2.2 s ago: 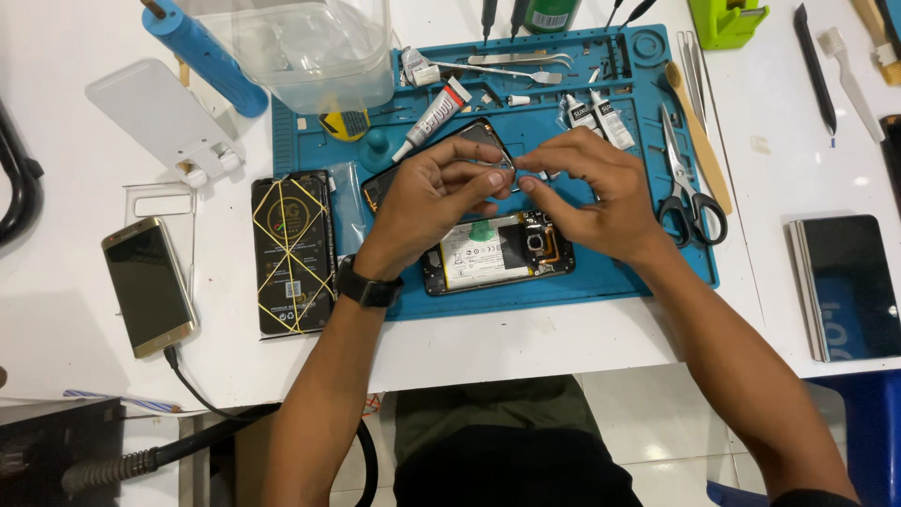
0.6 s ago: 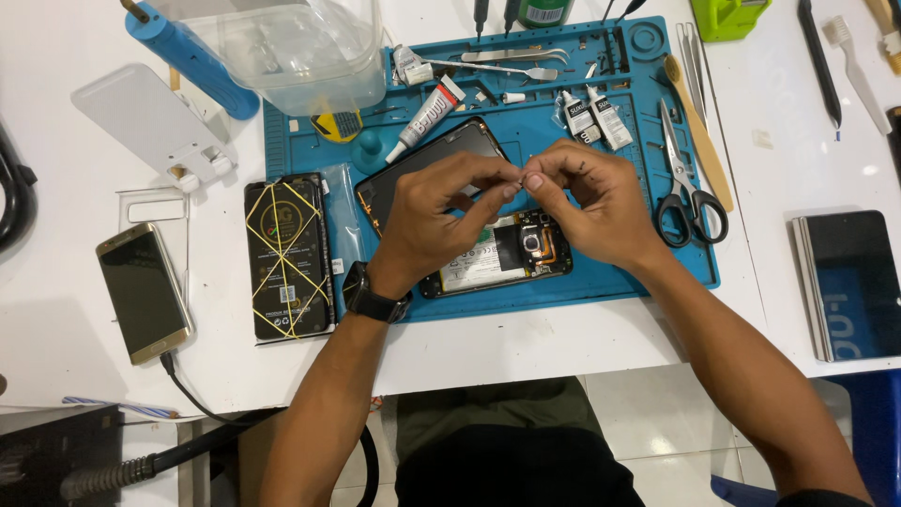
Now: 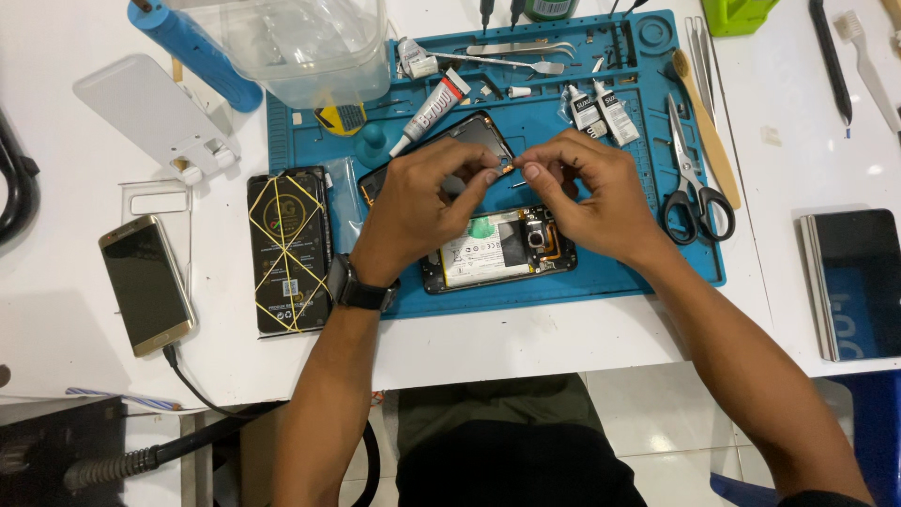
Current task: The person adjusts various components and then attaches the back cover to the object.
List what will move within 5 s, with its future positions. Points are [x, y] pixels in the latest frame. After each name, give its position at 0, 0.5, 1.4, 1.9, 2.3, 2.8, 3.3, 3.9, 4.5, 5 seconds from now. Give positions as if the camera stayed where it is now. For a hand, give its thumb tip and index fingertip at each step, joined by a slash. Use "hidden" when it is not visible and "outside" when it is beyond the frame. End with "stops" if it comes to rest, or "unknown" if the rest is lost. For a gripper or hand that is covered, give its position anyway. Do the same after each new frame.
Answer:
black phone back cover: [436, 165] [436, 162] [435, 166] [436, 167] [440, 163] [455, 158] [456, 133] [472, 143] [497, 160] [502, 161]
left hand: [492, 170]/[499, 162] [466, 163]/[480, 163] [472, 169]/[482, 176] [466, 189]/[483, 188] [455, 188]/[483, 166] [480, 195]/[485, 145] [444, 148]/[446, 96] [420, 121]/[458, 98] [459, 136]/[490, 121] [464, 139]/[497, 124]
right hand: [527, 164]/[517, 159] [508, 163]/[507, 139] [513, 158]/[517, 140] [513, 160]/[519, 140] [517, 153]/[529, 135] [522, 132]/[548, 121] [503, 170]/[513, 141] [505, 166]/[511, 130] [507, 169]/[492, 122] [537, 153]/[548, 146]

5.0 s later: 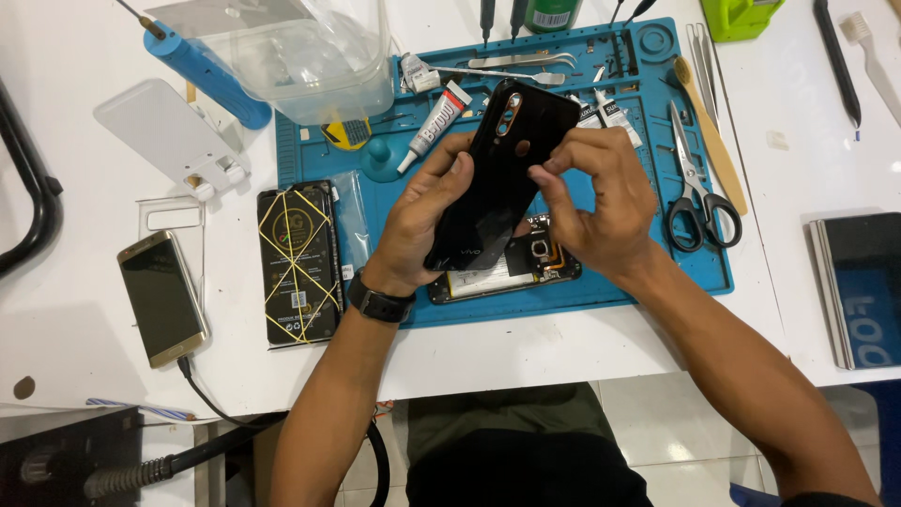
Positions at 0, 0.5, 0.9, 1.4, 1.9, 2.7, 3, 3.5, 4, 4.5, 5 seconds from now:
black phone back cover: [503, 176] [502, 177] [497, 176] [466, 155] [448, 154] [481, 176] [485, 173] [500, 135] [480, 120] [452, 113] [496, 141]
left hand: [465, 156]/[497, 140] [465, 152]/[498, 142] [453, 153]/[485, 147] [430, 141]/[452, 113] [407, 121]/[427, 111] [451, 143]/[468, 130] [454, 144]/[469, 129] [509, 195]/[455, 100] [491, 179]/[447, 109] [416, 134]/[467, 120] [434, 132]/[509, 138]
right hand: [538, 166]/[549, 159] [605, 133]/[586, 140] [625, 123]/[595, 107] [613, 96]/[608, 75] [567, 137]/[561, 119] [542, 149]/[528, 127] [546, 148]/[534, 125] [550, 144]/[557, 122] [555, 142]/[544, 130] [550, 146]/[544, 132] [573, 126]/[570, 99]

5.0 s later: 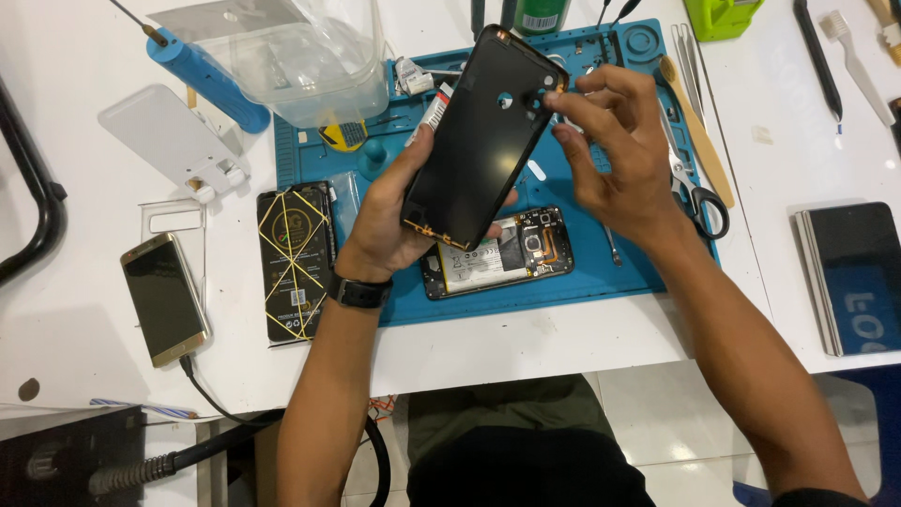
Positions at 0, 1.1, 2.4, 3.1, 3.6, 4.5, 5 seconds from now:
black phone back cover: [484, 138] [517, 83] [451, 190] stops
thin long phone side button: hidden [515, 188] [455, 155] [506, 182] [484, 195] hidden hidden
left hand: [425, 130]/[498, 136] [503, 189]/[491, 199] [448, 163]/[469, 139] [488, 191]/[500, 170] [474, 197]/[476, 190] [478, 202]/[482, 198] [479, 220]/[487, 207]
right hand: [559, 123]/[555, 96] [596, 105]/[595, 103] [517, 204]/[505, 199] [518, 188]/[504, 177] [510, 191]/[497, 182] [510, 201]/[503, 195] [510, 202]/[506, 198]

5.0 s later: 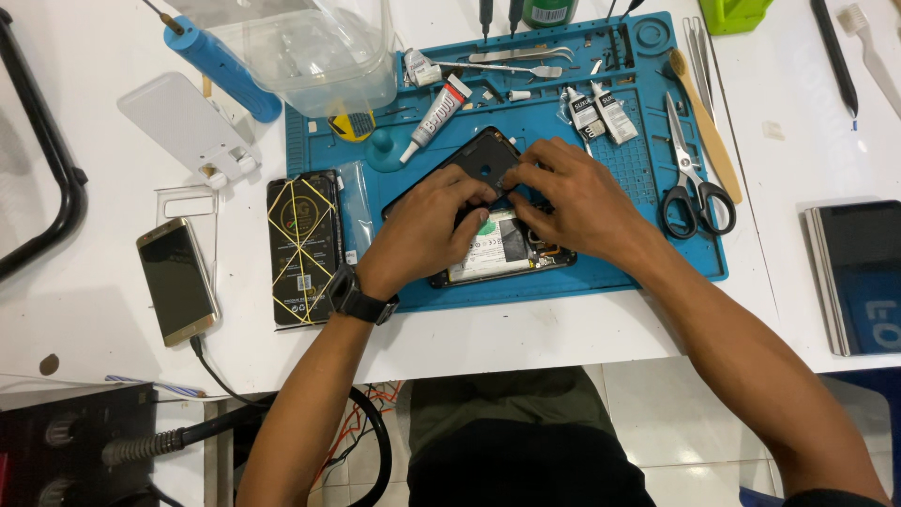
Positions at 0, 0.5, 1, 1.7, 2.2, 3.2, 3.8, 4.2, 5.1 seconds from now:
black phone back cover: [453, 177] [456, 174] [458, 173] [457, 178] [454, 179] [457, 181] [460, 180] [459, 181] [468, 136]
left hand: [483, 209]/[491, 196] [487, 203]/[487, 196] [487, 201]/[491, 198] [484, 201]/[484, 203] [477, 199]/[478, 193] [481, 213]/[488, 204] [481, 212]/[492, 201] [468, 222]/[476, 210] [478, 178]/[512, 168]
right hand: [514, 192]/[511, 188] [517, 194]/[508, 190] [519, 197]/[509, 192] [515, 201]/[505, 197] [515, 204]/[507, 195] [514, 202]/[510, 200] [517, 199]/[514, 198] [516, 201]/[513, 201] [546, 155]/[532, 160]

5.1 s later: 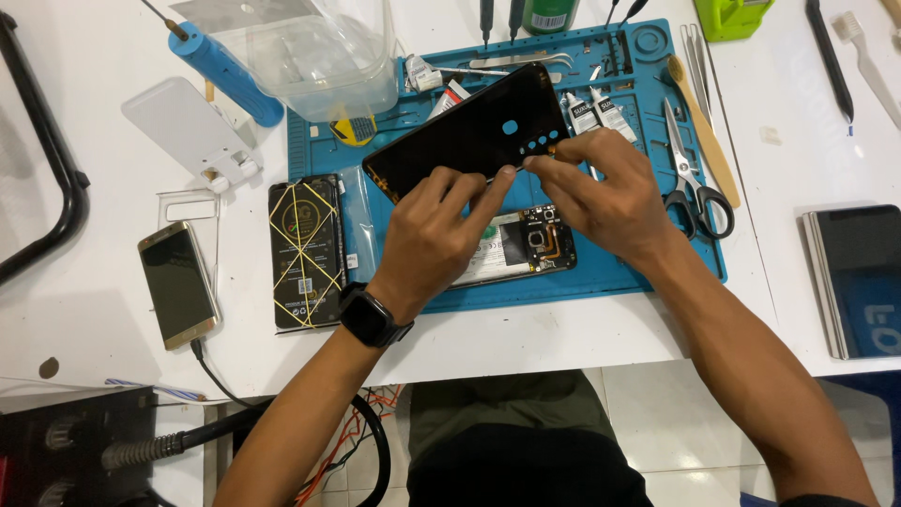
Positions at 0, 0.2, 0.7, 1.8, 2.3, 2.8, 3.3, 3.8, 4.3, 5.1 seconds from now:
left hand: [477, 182]/[511, 172] [472, 179]/[509, 166] [465, 183]/[510, 166] [467, 193]/[511, 172] [472, 191]/[517, 173] [465, 196]/[522, 178] [479, 195]/[530, 176] [492, 192]/[523, 174] [497, 195]/[523, 174] [498, 198]/[528, 177]
right hand: [545, 159]/[530, 164] [545, 156]/[554, 150] [550, 158]/[570, 125] [550, 160]/[535, 159] [547, 159]/[545, 158] [558, 173]/[570, 175] [557, 172]/[573, 162] [546, 169]/[549, 166] [570, 169]/[550, 170] [560, 179]/[607, 106]

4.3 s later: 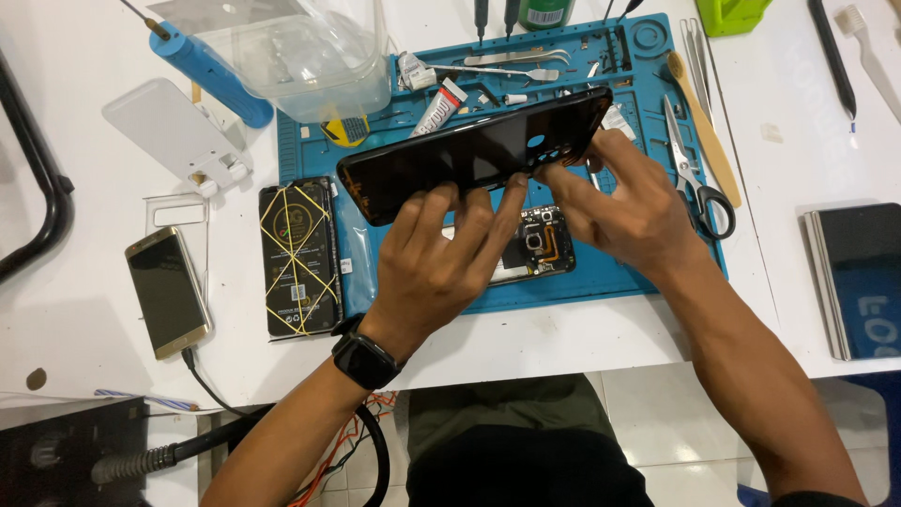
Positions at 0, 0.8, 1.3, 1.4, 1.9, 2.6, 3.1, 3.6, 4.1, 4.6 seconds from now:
black phone back cover: [474, 155] [478, 149] [482, 132] [481, 132] [481, 137] [476, 144] [473, 146] [470, 144] [469, 155] [493, 171]
left hand: [493, 201]/[519, 178] [494, 205]/[524, 183] [483, 191]/[484, 175] [486, 193]/[482, 179] [463, 189]/[485, 183] [482, 197]/[504, 186] [464, 192]/[499, 187] [461, 192]/[502, 185] [464, 186]/[493, 189] [489, 201]/[504, 206]
right hand: [568, 172]/[547, 173] [557, 183]/[606, 107] [561, 178]/[583, 136] [561, 179]/[585, 135] [560, 181]/[584, 136] [556, 186]/[580, 141] [550, 193]/[572, 144] [548, 193]/[567, 143] [533, 197]/[537, 159] [534, 207]/[535, 176]

